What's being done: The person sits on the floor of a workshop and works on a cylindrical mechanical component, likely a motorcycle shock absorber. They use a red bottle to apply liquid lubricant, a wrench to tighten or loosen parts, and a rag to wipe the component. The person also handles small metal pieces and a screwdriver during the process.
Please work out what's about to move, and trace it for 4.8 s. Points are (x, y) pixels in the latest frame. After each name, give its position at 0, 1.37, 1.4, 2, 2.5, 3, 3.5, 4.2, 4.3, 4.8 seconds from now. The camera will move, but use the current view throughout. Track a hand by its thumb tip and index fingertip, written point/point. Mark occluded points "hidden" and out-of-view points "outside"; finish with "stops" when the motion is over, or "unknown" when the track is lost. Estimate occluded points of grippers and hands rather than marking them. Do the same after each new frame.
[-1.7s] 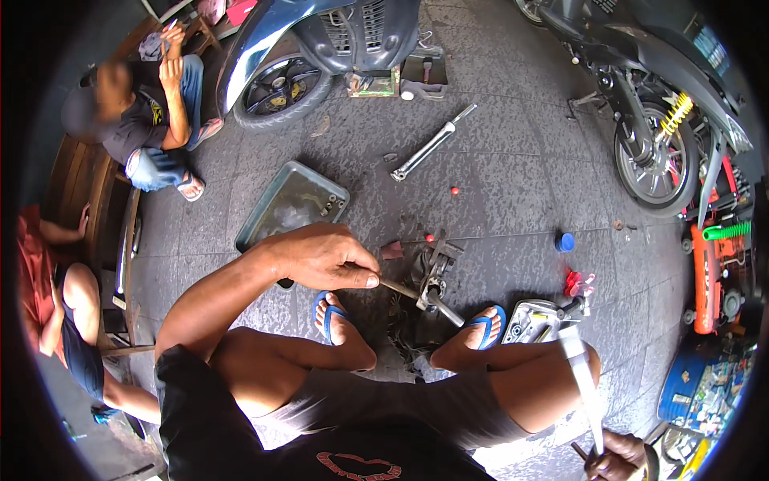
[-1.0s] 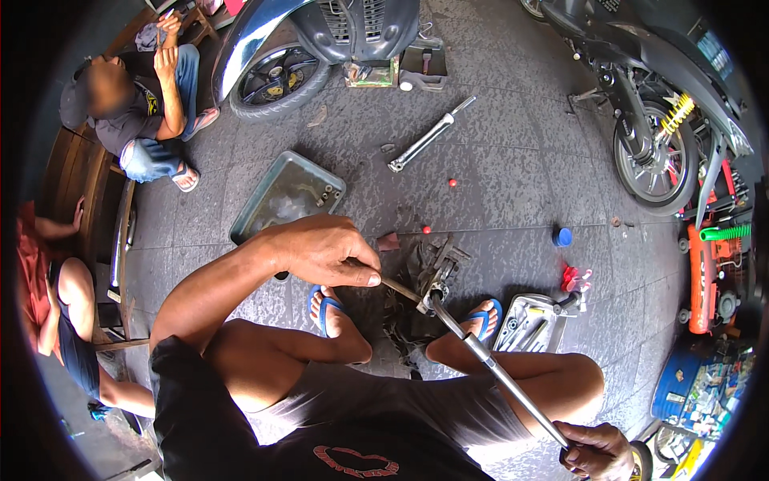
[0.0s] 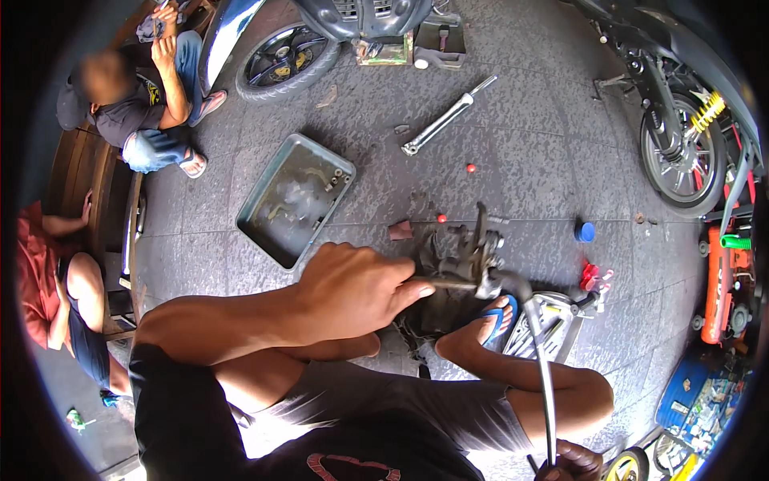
black motorcycle fork leg: (471, 265) (474, 271) (477, 269) (460, 259) (453, 230) (440, 224) (449, 235) (472, 235) (480, 225) (464, 251)
thin metal rod: (442, 284) (458, 290) (461, 288) (445, 299) (480, 237) (453, 239) (475, 257) (455, 286) (448, 287) (275, 220)
long chrome T-handle wrench: (544, 373) (526, 376) (526, 377) (534, 376) (618, 409) (517, 358) (508, 390) hidden hidden hidden
left hand: (421, 293)/(383, 289) (431, 329)/(409, 346) (429, 327)/(409, 343) (415, 304)/(391, 315) (393, 229)/(367, 248) (368, 227)/(342, 249) (381, 243)/(353, 260) (435, 285)/(399, 273) (444, 284)/(410, 271) (290, 236)/(285, 240)
right hand: (548, 469)/(556, 435) (553, 478)/(549, 444) (554, 472)/(547, 443) (565, 470)/(543, 458) (599, 461)/(585, 460) (504, 395)/(507, 398) (505, 408)/(504, 411) (513, 238)/(535, 209) (482, 216)/(513, 208) (506, 198)/(530, 226)

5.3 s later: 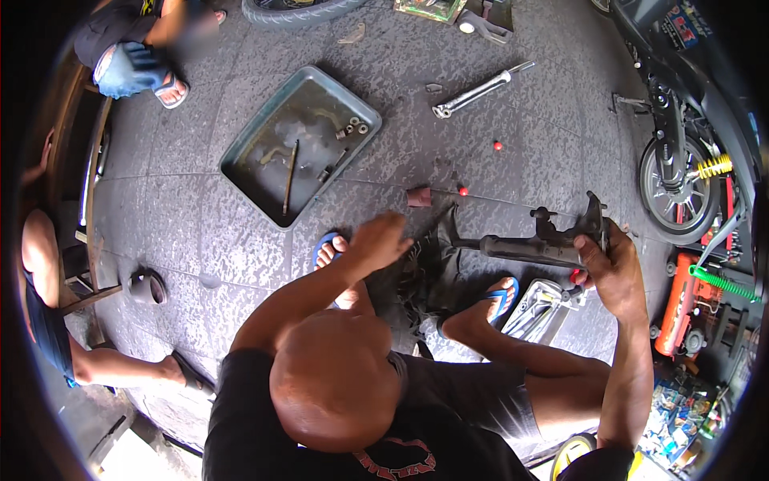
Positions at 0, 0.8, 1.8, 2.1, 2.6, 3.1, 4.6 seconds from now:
black motorcycle fork leg: (529, 249) (549, 260) (534, 229) (553, 236) (538, 259) (541, 255) (442, 362)
small gray cloth: hidden hidden (543, 368) (610, 324) (574, 247) (583, 127) hidden
left hand: (407, 237)/(398, 221) (555, 243)/(573, 192) (571, 197)/(566, 168) (591, 206)/(576, 168) (604, 217)/(584, 187) (585, 70)/(581, 90) (434, 352)/(419, 365)
right hand: (582, 235)/(582, 242) (645, 277)/(626, 265) (553, 368)/(546, 358) (629, 342)/(625, 320) (586, 210)/(586, 197) (579, 235)/(584, 199) (479, 378)/(477, 370)

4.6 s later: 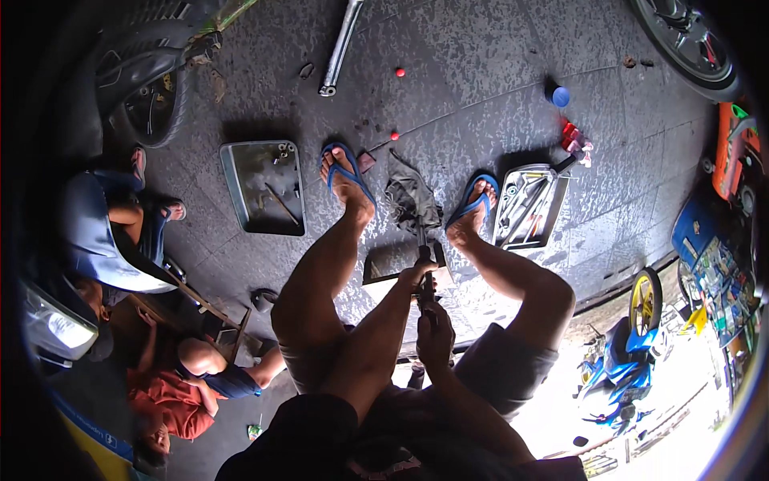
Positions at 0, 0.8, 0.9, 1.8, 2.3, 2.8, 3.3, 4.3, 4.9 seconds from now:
black motorcycle fork leg: (425, 283) (419, 276) (418, 280) (423, 264) (423, 260) (426, 264) (432, 141) (428, 132) (425, 128)
small gray cloth: hidden hidden hidden hidden hidden hidden (616, 350) (484, 215) (492, 202)
left hand: (434, 263)/(430, 271) (433, 260)/(426, 269) (432, 266)/(425, 273) (432, 250)/(429, 255) (434, 248)/(430, 252) (441, 242)/(439, 246) (451, 148)/(448, 144) (436, 143)/(422, 129) (489, 207)/(493, 198)
right hand: (421, 313)/(428, 302) (423, 308)/(421, 301) (419, 315)/(418, 309) (421, 293)/(422, 279) (421, 295)/(424, 276) (452, 319)/(460, 298) (600, 312)/(604, 297) (486, 218)/(481, 214) (511, 199)/(509, 197)

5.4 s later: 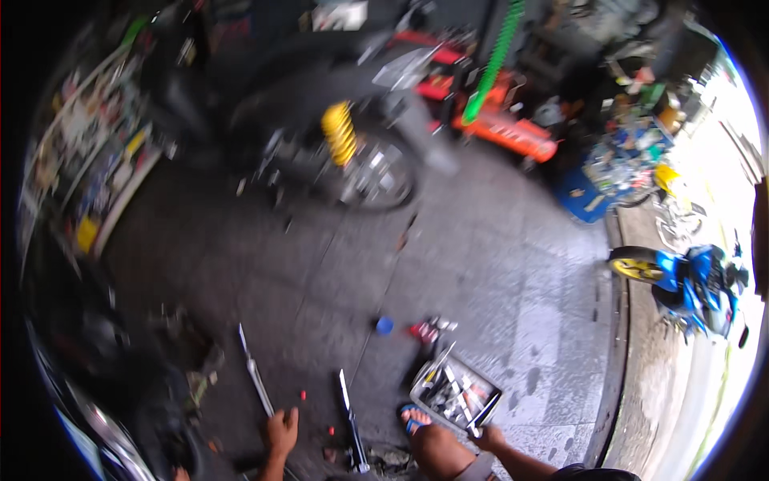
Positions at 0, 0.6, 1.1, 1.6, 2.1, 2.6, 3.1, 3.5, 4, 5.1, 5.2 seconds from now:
left hand: (298, 412)/(290, 423) (379, 324)/(370, 322) (356, 268)/(354, 271) (448, 189)/(451, 193) (379, 87)/(381, 94) (343, 107)/(344, 106) (342, 112)/(344, 113) (362, 118)/(363, 120) (368, 125)/(367, 129) (377, 135)/(386, 144) (379, 116)/(391, 127)
right hand: (469, 437)/(479, 425) (603, 374)/(597, 379) (577, 210)/(573, 217) (533, 146)/(537, 152) (414, 41)/(415, 43) (411, 47)/(413, 48) (413, 47)/(417, 53) (415, 48)/(418, 52) (413, 49)/(417, 52) (405, 45)/(410, 47) (402, 45)/(406, 47)

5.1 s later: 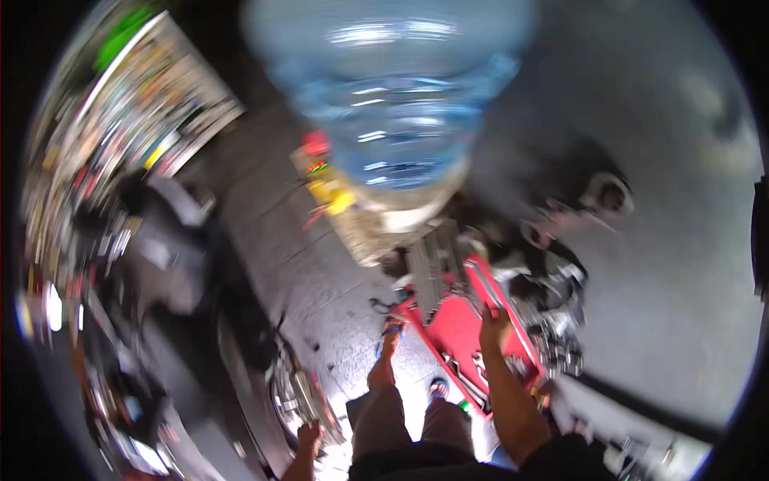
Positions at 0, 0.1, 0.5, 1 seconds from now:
left hand: (320, 420)/(322, 427) (330, 412)/(336, 421) (397, 478)/(399, 469) outside
right hand: (484, 308)/(490, 312) (460, 330)/(466, 333) (413, 460)/(418, 460) outside

